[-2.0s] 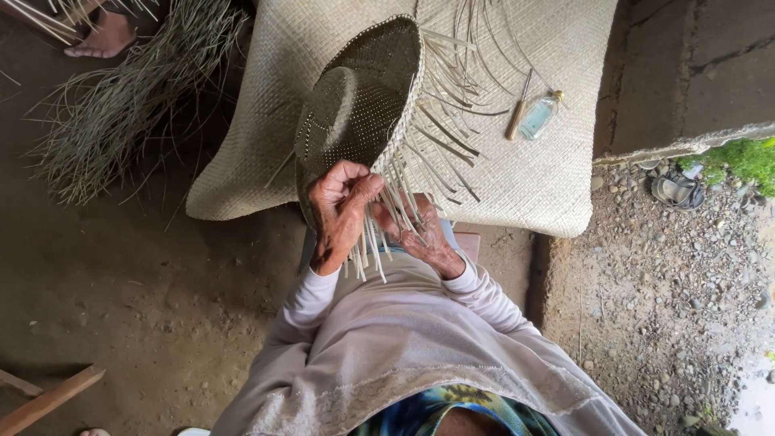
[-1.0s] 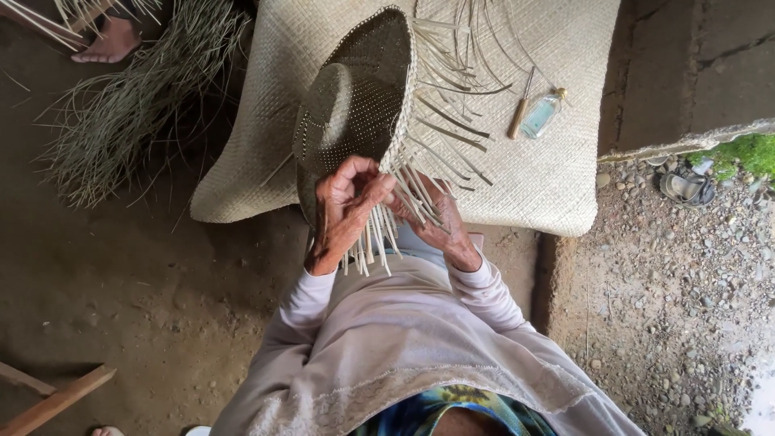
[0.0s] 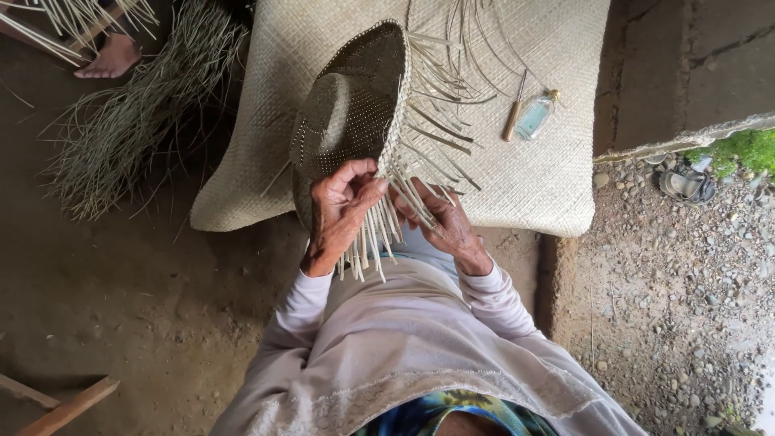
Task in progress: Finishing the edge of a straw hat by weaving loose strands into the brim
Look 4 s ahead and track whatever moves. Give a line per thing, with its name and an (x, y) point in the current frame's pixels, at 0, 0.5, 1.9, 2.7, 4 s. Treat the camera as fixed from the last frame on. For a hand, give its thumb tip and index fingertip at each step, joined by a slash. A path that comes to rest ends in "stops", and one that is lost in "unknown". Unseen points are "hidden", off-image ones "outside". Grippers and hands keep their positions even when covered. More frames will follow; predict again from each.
woven straw hat: (355, 124) (344, 131) (348, 131) (353, 137) (359, 142)
left hand: (385, 181)/(380, 172) (389, 182)/(385, 188) (399, 185)/(387, 191) (402, 195)/(393, 187) (395, 198)/(391, 188)
right hand: (390, 206)/(401, 223) (369, 216)/(375, 217) (383, 212)/(386, 215) (393, 208)/(394, 215) (415, 204)/(405, 191)

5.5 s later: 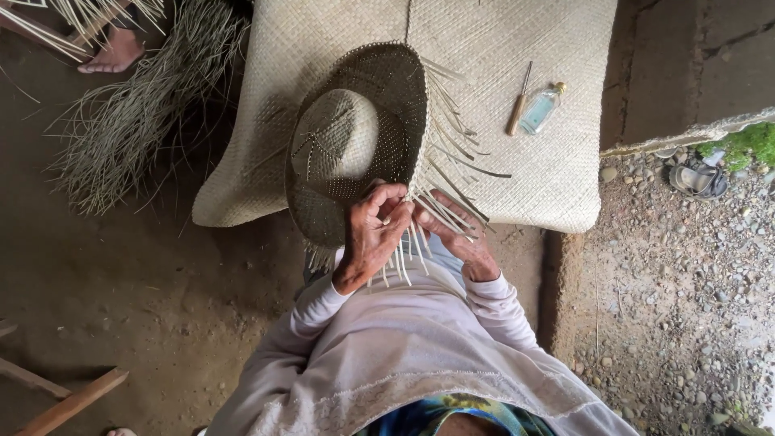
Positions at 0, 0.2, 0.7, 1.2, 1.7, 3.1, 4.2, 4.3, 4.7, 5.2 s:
woven straw hat: (360, 140) (358, 141) (354, 140) (351, 138) (349, 142) (345, 138) (342, 142) stops
left hand: (412, 199)/(410, 194) (418, 201)/(409, 200) (412, 196)/(406, 201) (399, 193)/(392, 188) (406, 196)/(399, 197) (406, 194)/(397, 193) (388, 193)/(382, 185) (387, 194)/(381, 186) (376, 181)/(380, 181) (397, 191)/(389, 192)
right hand: (418, 215)/(415, 216) (408, 219)/(408, 220) (413, 223)/(405, 211) (411, 218)/(403, 214) (385, 213)/(390, 216) (389, 205)/(390, 213) (426, 195)/(403, 204) (419, 209)/(416, 214) (401, 209)/(391, 203) (386, 210)/(388, 202)

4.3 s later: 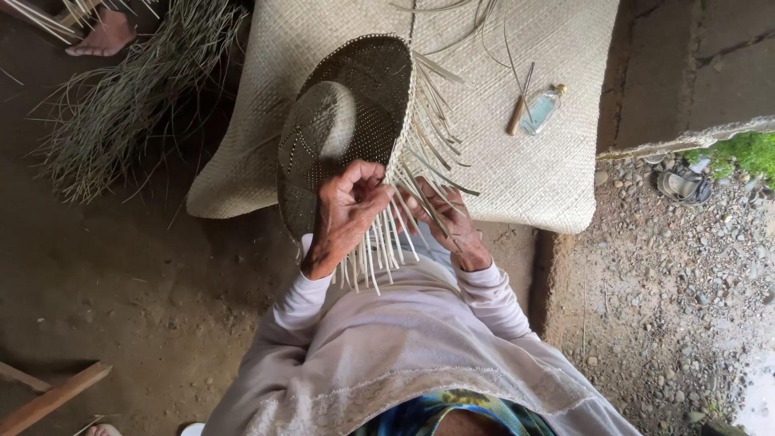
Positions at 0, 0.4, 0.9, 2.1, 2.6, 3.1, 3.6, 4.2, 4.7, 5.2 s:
left hand: (392, 187)/(386, 179) (380, 175)/(384, 174) (404, 185)/(394, 186) (393, 185)/(384, 177) (398, 185)/(393, 188) (395, 182)/(387, 185) (387, 182)/(384, 182) (402, 190)/(392, 193) (387, 182)/(379, 185) (386, 190)/(381, 180)
right hand: (422, 205)/(418, 209) (405, 203)/(395, 197) (389, 204)/(391, 196) (404, 191)/(395, 193) (390, 207)/(383, 198) (399, 212)/(394, 206) (391, 201)/(391, 190) (379, 200)/(383, 207) (380, 213)/(385, 215) (394, 196)/(400, 188)

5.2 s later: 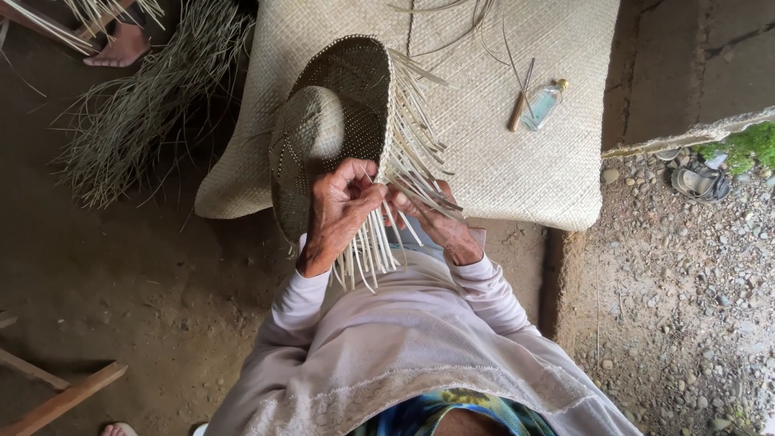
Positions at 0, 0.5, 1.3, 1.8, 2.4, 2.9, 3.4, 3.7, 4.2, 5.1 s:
woven straw hat: (338, 137) (338, 139) (335, 135) (335, 136) (338, 140) (336, 140) (341, 62) (375, 49) (393, 74) (392, 79)
left hand: (382, 188)/(376, 178) (396, 184)/(389, 187) (380, 182)/(372, 176) (376, 189)/(374, 179) (391, 179)/(385, 186) (383, 177)/(375, 180) (368, 108)/(365, 105) (394, 115)/(390, 108) (384, 139)/(388, 133) (395, 144)/(390, 148)
right hand: (390, 194)/(397, 186) (376, 214)/(385, 200) (390, 203)/(386, 210) (390, 200)/(386, 206) (371, 200)/(379, 213) (375, 222)/(378, 229) (382, 146)/(376, 138) (407, 123)/(405, 117) (400, 148)/(405, 160) (388, 174)/(387, 181)

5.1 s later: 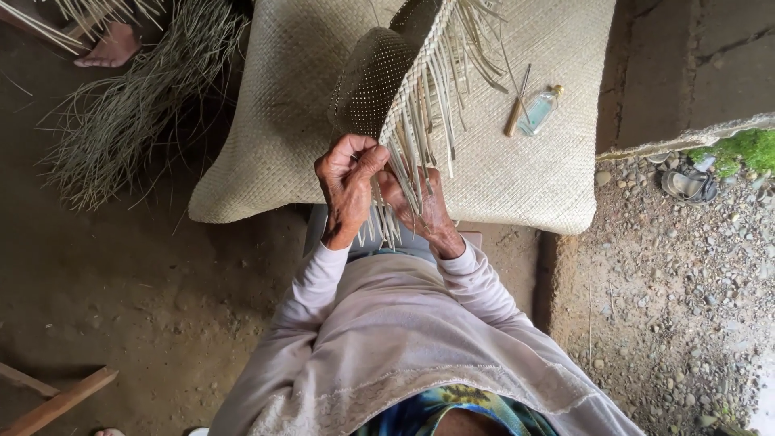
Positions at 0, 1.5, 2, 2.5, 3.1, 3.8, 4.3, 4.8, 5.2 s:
left hand: (397, 148)/(392, 152) (400, 151)/(393, 155) (392, 148)/(387, 150) (402, 161)/(395, 144) (410, 160)/(406, 162) (399, 159)/(394, 166) (391, 153)/(383, 156) (402, 162)/(393, 150) (406, 160)/(397, 160)
right hand: (387, 177)/(386, 184) (384, 174)/(398, 187) (387, 199)/(398, 209) (403, 181)/(402, 185) (394, 182)/(402, 202) (392, 182)/(399, 198) (379, 201)/(392, 210) (411, 181)/(407, 197) (396, 189)/(400, 199)

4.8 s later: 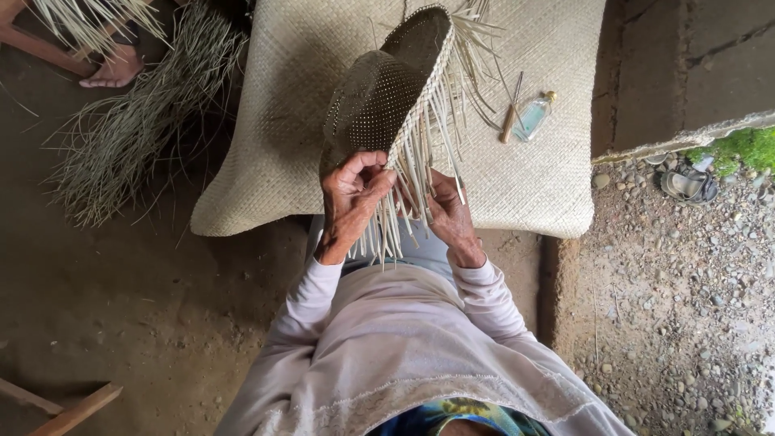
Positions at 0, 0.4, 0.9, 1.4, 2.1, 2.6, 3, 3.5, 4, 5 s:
left hand: (394, 173)/(386, 160) (398, 170)/(390, 171) (389, 164)/(382, 164) (393, 170)/(387, 157) (401, 173)/(394, 179) (396, 168)/(385, 168) (400, 164)/(391, 163) (400, 178)/(397, 168) (396, 180)/(392, 171) (395, 172)/(386, 173)
right hand: (403, 191)/(401, 207) (390, 199)/(394, 209) (381, 199)/(385, 212) (403, 199)/(398, 212) (386, 201)/(395, 214) (383, 209)/(392, 221) (389, 221)/(386, 224) (413, 195)/(416, 203) (405, 197)/(405, 199) (384, 212)/(393, 221)

